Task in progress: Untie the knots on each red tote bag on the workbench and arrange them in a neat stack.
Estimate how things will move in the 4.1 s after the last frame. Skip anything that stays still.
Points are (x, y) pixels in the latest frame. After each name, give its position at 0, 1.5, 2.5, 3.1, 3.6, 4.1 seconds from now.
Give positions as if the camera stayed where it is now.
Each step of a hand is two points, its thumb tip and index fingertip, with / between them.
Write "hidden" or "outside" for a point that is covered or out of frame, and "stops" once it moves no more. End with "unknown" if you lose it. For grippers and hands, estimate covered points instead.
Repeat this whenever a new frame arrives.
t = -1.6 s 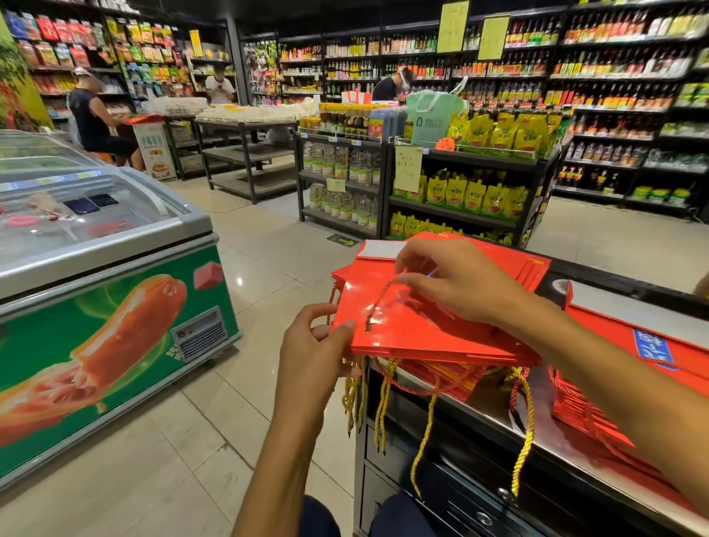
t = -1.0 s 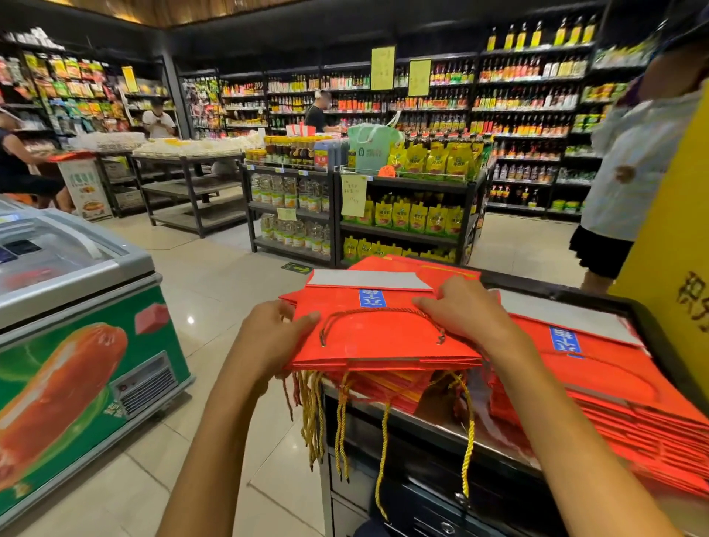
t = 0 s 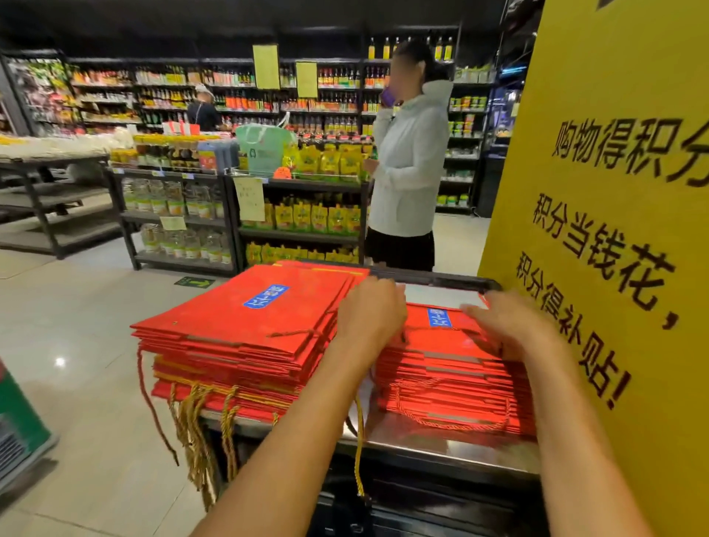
red paper tote bag with blue label: (449, 330) (420, 336) stops
red paper tote bag with blue label: (257, 304) (250, 313) (251, 333) (252, 333) (258, 334) (259, 331)
left hand: (399, 284)/(387, 291) (223, 345)/(220, 358) (117, 385)/(111, 363) (134, 379)/(134, 355) (133, 374)/(135, 358) (129, 357)/(120, 343)
right hand: (458, 305)/(484, 306) (320, 324)/(310, 322) (194, 365)/(171, 349) (172, 345)/(158, 349) (174, 350)/(160, 358) (169, 356)/(136, 356)

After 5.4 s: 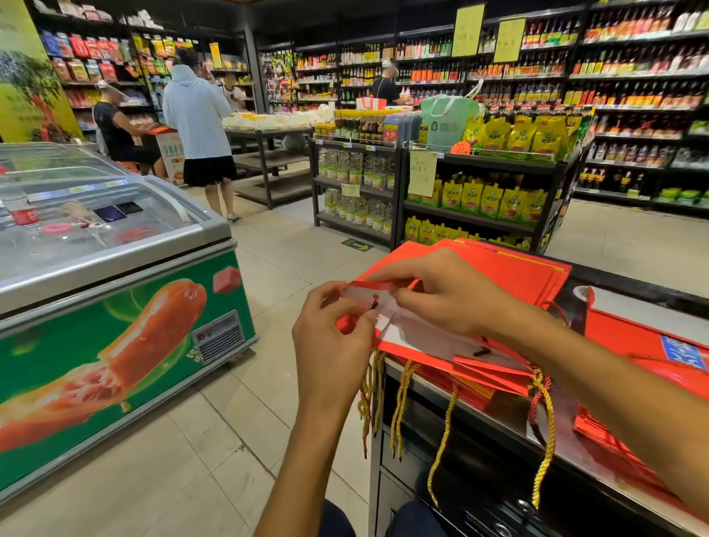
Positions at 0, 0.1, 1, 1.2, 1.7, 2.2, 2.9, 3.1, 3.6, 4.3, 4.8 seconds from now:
red paper tote bag with blue label: (460, 310) (458, 309) (458, 314) (456, 311) (423, 275) (442, 292) (442, 302) (450, 305) stops
left hand: (372, 308)/(377, 306) (376, 308)/(378, 303) (357, 305)/(364, 300) (349, 296)/(362, 307) (403, 248)/(383, 220) (502, 329)/(527, 303) (377, 337)/(375, 323) (375, 344)/(374, 332) (372, 344)/(374, 334) (373, 339)/(377, 328) (371, 329)/(376, 320)
right hand: (399, 288)/(365, 276) (404, 286)/(366, 277) (387, 290)/(386, 289) (399, 296)/(395, 279) (428, 263)/(419, 249) (493, 228)/(480, 232) (362, 293)/(363, 286) (386, 300)/(386, 297) (389, 311)/(387, 297) (397, 308)/(390, 316) (388, 307)/(378, 316)

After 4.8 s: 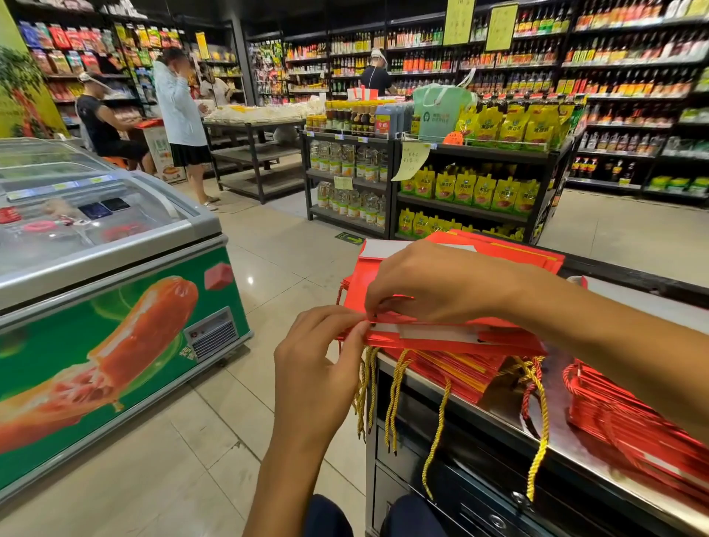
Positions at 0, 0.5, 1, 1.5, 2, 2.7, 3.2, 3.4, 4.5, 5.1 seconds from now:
red paper tote bag with blue label: (443, 299) (438, 297) (434, 297) (433, 301) (436, 305) (438, 299) (647, 257) (675, 333) (673, 345) (673, 345)
left hand: (361, 325)/(366, 316) (360, 310)/(357, 303) (354, 302)/(361, 302) (345, 310)/(347, 310) (339, 308)/(339, 297) (371, 278)/(355, 299) (564, 230)/(527, 252) (610, 294)/(576, 289) (492, 271)/(479, 272) (398, 341)/(414, 312)
right hand: (379, 302)/(368, 311) (374, 300)/(350, 273) (381, 290)/(348, 269) (384, 302)/(377, 298) (383, 281)/(381, 283) (484, 274)/(510, 287) (708, 240)/outside outside (584, 287)/(584, 282) (530, 238)/(527, 228)

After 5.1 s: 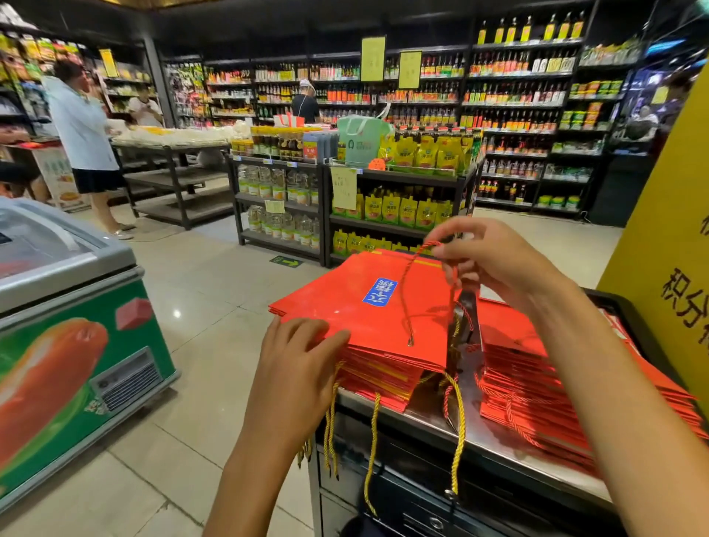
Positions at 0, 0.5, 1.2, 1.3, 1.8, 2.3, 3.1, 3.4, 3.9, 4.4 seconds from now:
red paper tote bag with blue label: (374, 303) (368, 319) (364, 321) (367, 321) (369, 320) (370, 322) (365, 320) stops
left hand: (326, 361)/(340, 331) (316, 366)/(321, 340) (293, 339)/(294, 324) (293, 338)/(293, 324) (295, 343)/(291, 324) (297, 347)/(292, 329) (290, 321)/(279, 305) (302, 318)/(300, 315) (303, 318)/(307, 310) (265, 303)/(253, 318)
right hand: (432, 256)/(429, 247) (361, 295)/(362, 292) (332, 320)/(330, 318) (323, 318)/(320, 317) (318, 314)/(315, 316) (326, 318)/(316, 313) (313, 333)/(288, 302) (302, 327)/(278, 286) (324, 307)/(289, 284) (332, 323)/(330, 319)

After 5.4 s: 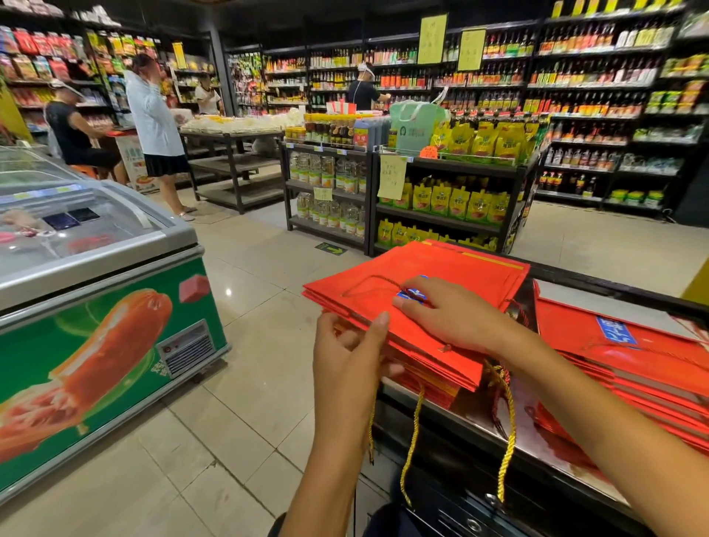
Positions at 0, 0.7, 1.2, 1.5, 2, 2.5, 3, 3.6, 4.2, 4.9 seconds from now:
red paper tote bag with blue label: (408, 299) (413, 299) (418, 301) (413, 308) (415, 307) (417, 306) (414, 305) (407, 305) (406, 309) (404, 313)
left hand: (385, 316)/(366, 306) (408, 353)/(437, 325) (338, 342)/(339, 328) (344, 354)/(347, 340) (347, 347)/(349, 339) (348, 346)/(347, 334) (338, 323)/(341, 316) (341, 310)/(340, 300) (346, 317)/(349, 306) (326, 318)/(325, 306)
right hand: (393, 298)/(399, 294) (438, 251)/(432, 253) (350, 291)/(350, 285) (369, 311)/(367, 310) (343, 325)/(331, 312) (371, 320)/(370, 320) (363, 310)/(353, 313) (358, 297)/(331, 280) (364, 294)/(338, 280) (363, 286)/(362, 289)

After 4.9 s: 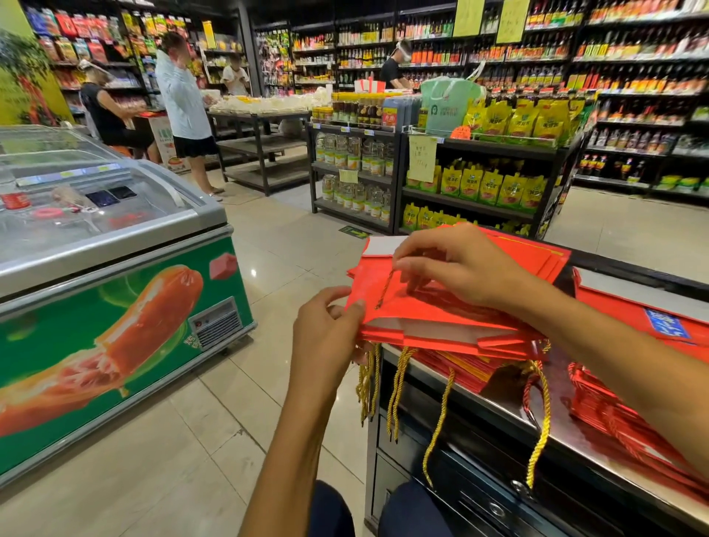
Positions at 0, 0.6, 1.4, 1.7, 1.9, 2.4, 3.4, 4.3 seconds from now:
red paper tote bag with blue label: (443, 293) (439, 293) outside (696, 332) (700, 331) (696, 344) stops
red paper tote bag with blue label: hidden hidden (450, 267) (450, 267) (450, 267) (450, 267) (448, 277) (444, 287)
left hand: (358, 297)/(357, 285) (367, 272)/(361, 290) (611, 244)/(581, 253) (606, 283)/(576, 285) (660, 296)/(622, 306) (673, 330)/(623, 350) (410, 322)/(420, 310) (367, 304)/(364, 284)
right hand: (397, 265)/(395, 269) (486, 272)/(519, 286) outside (701, 329)/outside (700, 296)/outside (670, 333)/(688, 342) (522, 262)/(520, 251) (466, 316)/(433, 307)

